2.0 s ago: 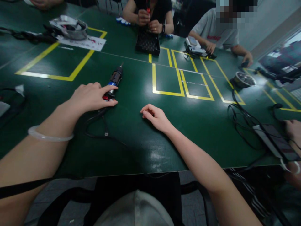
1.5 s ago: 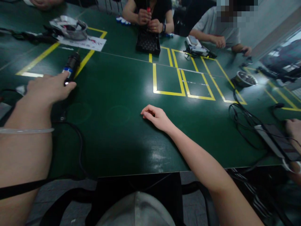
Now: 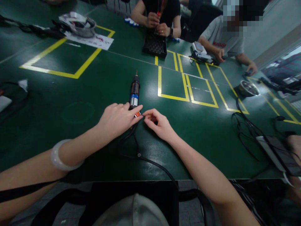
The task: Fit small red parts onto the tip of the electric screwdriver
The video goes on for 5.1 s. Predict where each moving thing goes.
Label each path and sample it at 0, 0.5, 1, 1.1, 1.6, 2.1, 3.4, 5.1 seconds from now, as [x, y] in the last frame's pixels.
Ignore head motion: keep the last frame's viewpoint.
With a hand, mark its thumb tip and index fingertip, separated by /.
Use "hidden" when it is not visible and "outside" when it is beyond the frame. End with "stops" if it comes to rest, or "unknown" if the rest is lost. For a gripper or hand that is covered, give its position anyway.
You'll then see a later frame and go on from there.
black and blue corded electric screwdriver: [135, 97] [143, 102] [141, 102] [141, 102] [142, 102] [142, 102] [143, 102] hidden
small red part with metal end: [137, 115] [146, 121] [153, 115] [154, 115] [148, 120] [149, 120] [146, 120] hidden
left hand: [141, 117]/[140, 107] [144, 124]/[146, 115] [143, 119]/[143, 108] [140, 114]/[142, 105] [138, 113]/[141, 103] [139, 113]/[141, 103] [141, 114]/[144, 103] unknown
right hand: [144, 120]/[143, 117] [140, 124]/[147, 122] [153, 117]/[156, 114] [154, 118]/[155, 114] [150, 125]/[148, 120] [150, 123]/[149, 119] [146, 123]/[148, 121] [149, 121]/[144, 119]

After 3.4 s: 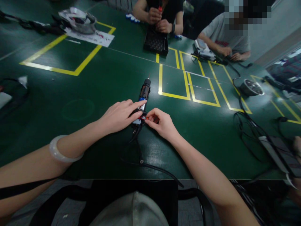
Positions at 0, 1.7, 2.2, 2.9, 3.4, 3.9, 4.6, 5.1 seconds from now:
black and blue corded electric screwdriver: [142, 100] hidden [74, 65] [74, 65] [74, 65] [92, 72] [142, 99] [140, 98]
small red part with metal end: [146, 118] hidden hidden [73, 76] [81, 79] [89, 81] [142, 116] [145, 119]
right hand: [145, 121]/[147, 120] [149, 119]/[144, 117] [149, 119]/[144, 118] [149, 120]/[144, 118] [149, 120]/[144, 118] [148, 119]/[143, 118] [157, 110]/[155, 110] [144, 121]/[147, 119]

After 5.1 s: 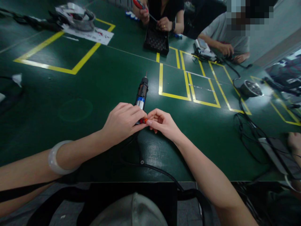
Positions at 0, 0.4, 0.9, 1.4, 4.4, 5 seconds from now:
black and blue corded electric screwdriver: [141, 99] [142, 100] [141, 100] [141, 100] hidden [99, 73]
small red part with metal end: [145, 121] [151, 117] [147, 118] [145, 118] hidden [99, 81]
left hand: [149, 123]/[143, 121] [145, 122]/[145, 110] [145, 123]/[144, 105] [144, 122]/[145, 106] unknown
right hand: [144, 122]/[147, 120] [149, 120]/[151, 116] [147, 121]/[148, 119] [148, 124]/[144, 117] [150, 120]/[147, 119] [151, 119]/[147, 118]

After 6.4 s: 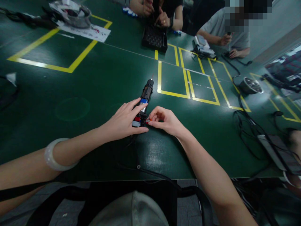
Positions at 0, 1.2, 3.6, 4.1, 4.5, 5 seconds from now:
black and blue corded electric screwdriver: [144, 102] hidden hidden [66, 60] [87, 69] [119, 84]
small red part with metal end: [148, 121] [146, 122] hidden hidden hidden [122, 97]
right hand: [147, 124]/[152, 120] [149, 124]/[147, 123] [148, 117]/[149, 119] stops

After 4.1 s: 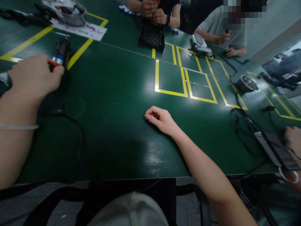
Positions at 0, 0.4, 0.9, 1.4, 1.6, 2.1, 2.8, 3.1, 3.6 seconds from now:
black and blue corded electric screwdriver: [59, 58] [81, 67] [113, 81] [140, 98] stops
small red part with metal end: hidden hidden [119, 96] [140, 118] [139, 117] [147, 116] [146, 117] [143, 118] [142, 117]

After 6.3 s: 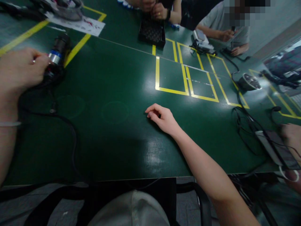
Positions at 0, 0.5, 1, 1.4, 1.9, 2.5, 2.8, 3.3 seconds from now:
black and blue corded electric screwdriver: [74, 61] [91, 67] [130, 89] [137, 96] [137, 98] [137, 98] [136, 99] [135, 100]
small red part with metal end: hidden [88, 77] [129, 110] [132, 113] [142, 115] [150, 115] [147, 118] [142, 120]
right hand: [150, 114]/[146, 114] [150, 114]/[146, 113] [152, 112]/[148, 109] [150, 111]/[152, 117] [144, 114]/[147, 117] [150, 119]/[153, 116] [146, 123]/[149, 120] [141, 124]/[143, 122]

